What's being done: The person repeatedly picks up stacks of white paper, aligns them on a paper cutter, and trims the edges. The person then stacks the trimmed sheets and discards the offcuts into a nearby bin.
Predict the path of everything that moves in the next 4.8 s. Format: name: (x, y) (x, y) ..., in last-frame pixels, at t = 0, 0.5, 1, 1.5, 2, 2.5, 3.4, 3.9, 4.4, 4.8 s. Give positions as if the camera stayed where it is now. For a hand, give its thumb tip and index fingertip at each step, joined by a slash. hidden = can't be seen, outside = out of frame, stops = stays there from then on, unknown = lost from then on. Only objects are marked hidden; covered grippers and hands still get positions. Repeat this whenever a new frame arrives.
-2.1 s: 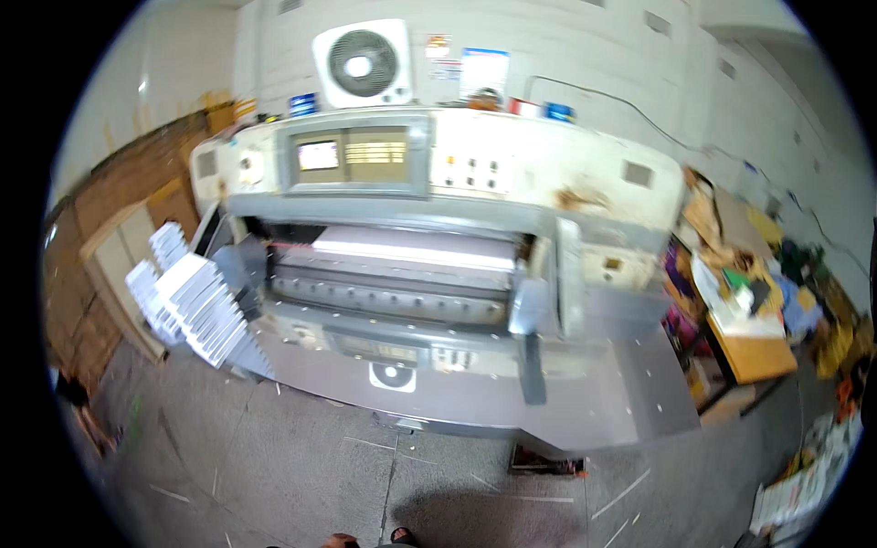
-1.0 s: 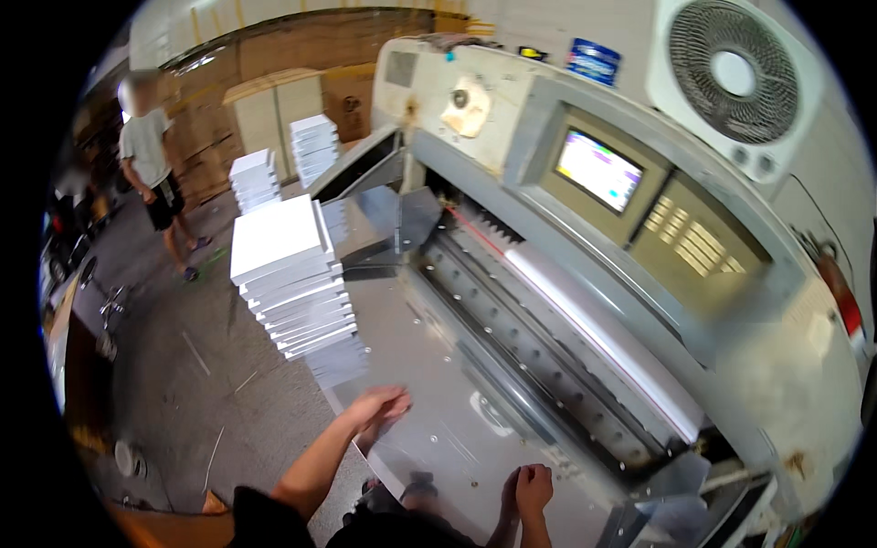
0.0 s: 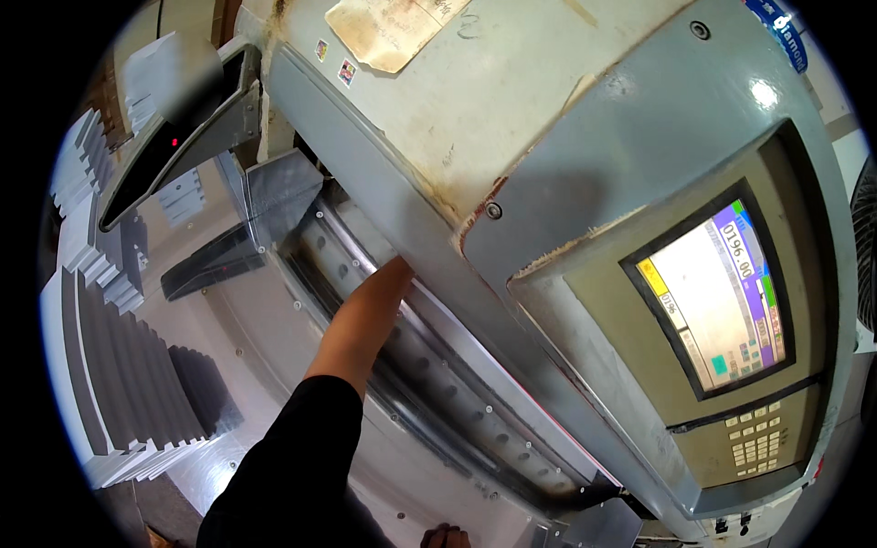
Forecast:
white paper stack: (428, 296) (366, 379) (267, 543) hidden hidden hidden hidden hidden hidden hidden
white paper stack: (509, 333) (509, 333) (509, 333) (509, 333) (509, 333) (465, 357) (325, 438) (295, 496) outside outside
white paper stack: (558, 396) (558, 396) (558, 396) (558, 396) (558, 396) (554, 407) (547, 428) (501, 459) (445, 545) (445, 545)
left hand: (438, 252)/(434, 253) (324, 391)/(323, 396) outside unknown
right hand: (443, 532)/(444, 532) (430, 503)/(433, 506) outside/(326, 537) (85, 370)/(112, 386) (419, 501)/(420, 499) (494, 535)/(492, 538) (535, 409)/(543, 406) (459, 496)/(491, 477) outside/(387, 547) outside/(298, 547)

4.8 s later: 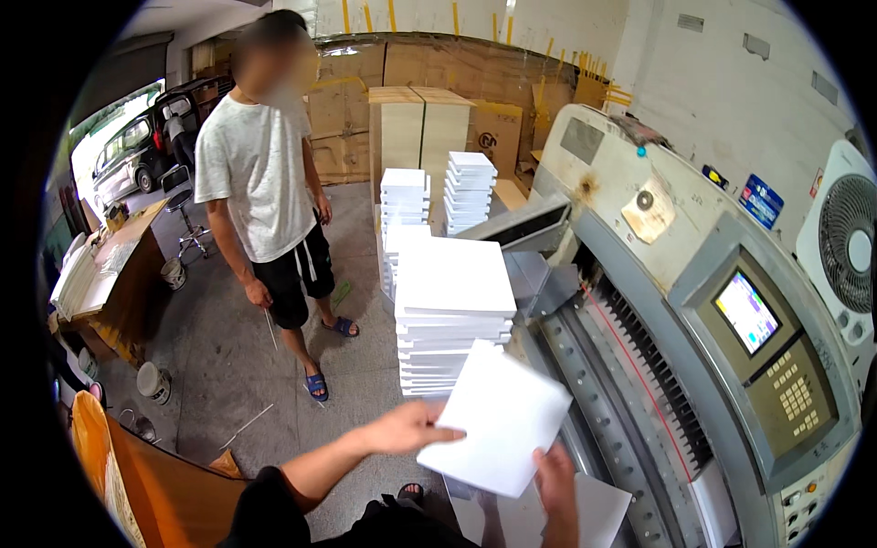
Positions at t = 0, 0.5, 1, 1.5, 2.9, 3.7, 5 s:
white paper stack: (496, 418) (445, 265) (442, 269) (446, 263) (446, 263) hidden hidden
white paper stack: (589, 514) (589, 511) (589, 509) (589, 507) (508, 474) (467, 258) (461, 257)
left hand: (460, 433)/(466, 423) (413, 266)/(415, 294) (393, 262)/(402, 298) (467, 483)/(469, 490) (475, 469)/(475, 451) (458, 248)/(444, 269) (479, 481)/(491, 486)
right hand: (535, 447)/(531, 442) (493, 264)/(497, 277) (599, 358)/(599, 364) (614, 508)/(610, 510) (523, 491)/(529, 482) (525, 264)/(524, 275) outside

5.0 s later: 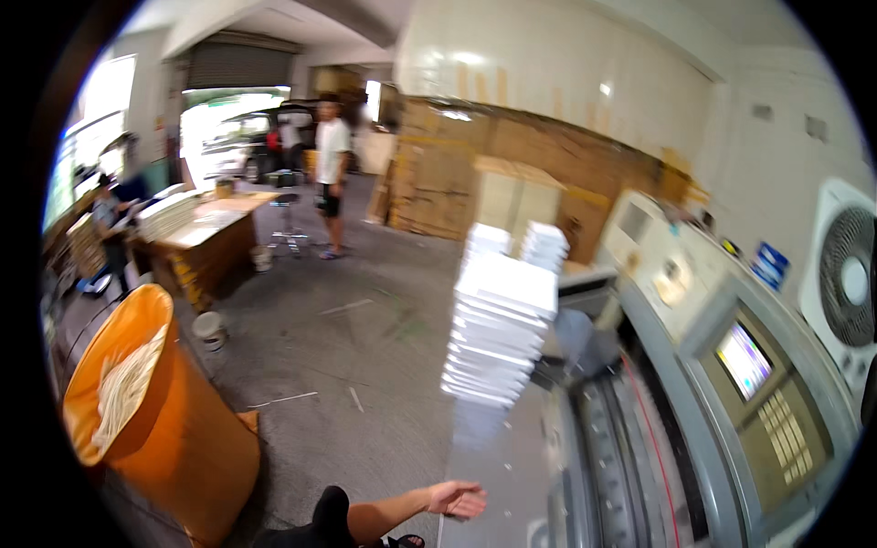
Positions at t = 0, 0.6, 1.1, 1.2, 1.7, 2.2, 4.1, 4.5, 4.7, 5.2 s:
double stack of white paper: outside outside outside outside outside (497, 536) (443, 513) (438, 512) (421, 513) (476, 514)
left hand: (474, 486)/(483, 497) outside/(643, 547) outside/(674, 547) outside (597, 543)/(600, 535) (460, 522)/(459, 508) (430, 492)/(432, 507) (425, 510)/(429, 514) (414, 505)/(422, 510) (460, 504)/(484, 495)

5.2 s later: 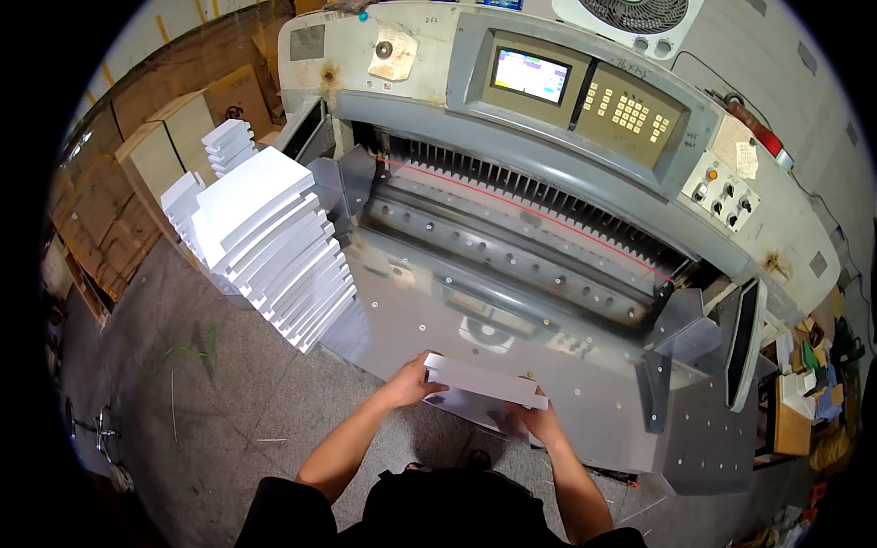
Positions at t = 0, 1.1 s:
double stack of white paper: (485, 382) (295, 197)
left hand: (445, 389)/(444, 361) (241, 223)/(256, 237)
right hand: (506, 404)/(514, 381) (348, 178)/(351, 181)

